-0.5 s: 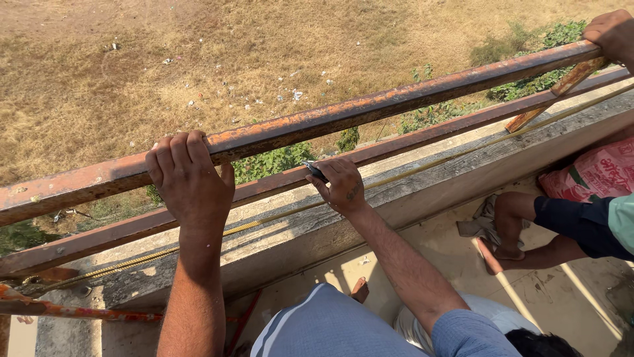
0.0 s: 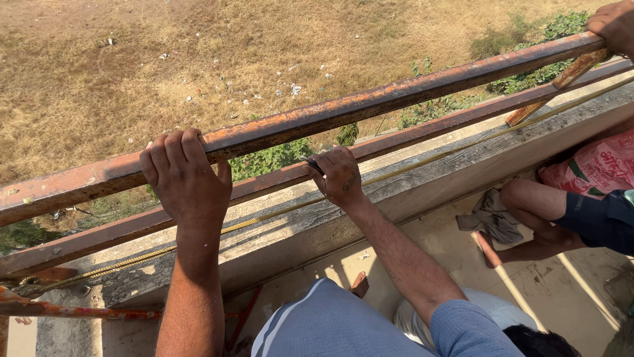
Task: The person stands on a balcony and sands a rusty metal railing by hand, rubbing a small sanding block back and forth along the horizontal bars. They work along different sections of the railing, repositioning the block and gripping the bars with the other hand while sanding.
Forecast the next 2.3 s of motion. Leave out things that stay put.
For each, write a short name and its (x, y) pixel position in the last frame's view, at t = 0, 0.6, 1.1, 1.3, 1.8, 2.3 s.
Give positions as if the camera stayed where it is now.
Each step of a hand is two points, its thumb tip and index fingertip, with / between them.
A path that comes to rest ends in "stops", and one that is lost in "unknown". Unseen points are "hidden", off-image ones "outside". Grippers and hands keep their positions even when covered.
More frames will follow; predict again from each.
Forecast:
small dark sanding block: (315, 166) (302, 169) (274, 180) (272, 178) (283, 176) (280, 176)
left hand: (223, 157)/(192, 131) (222, 157)/(192, 131) (223, 160)/(194, 134) (253, 186)/(246, 167) (284, 195)/(282, 170) (284, 190)/(283, 167)
right hand: (304, 169)/(313, 162) (298, 184)/(306, 163) (279, 199)/(276, 173) (277, 198)/(272, 174) (298, 188)/(299, 175) (322, 144)/(329, 113)

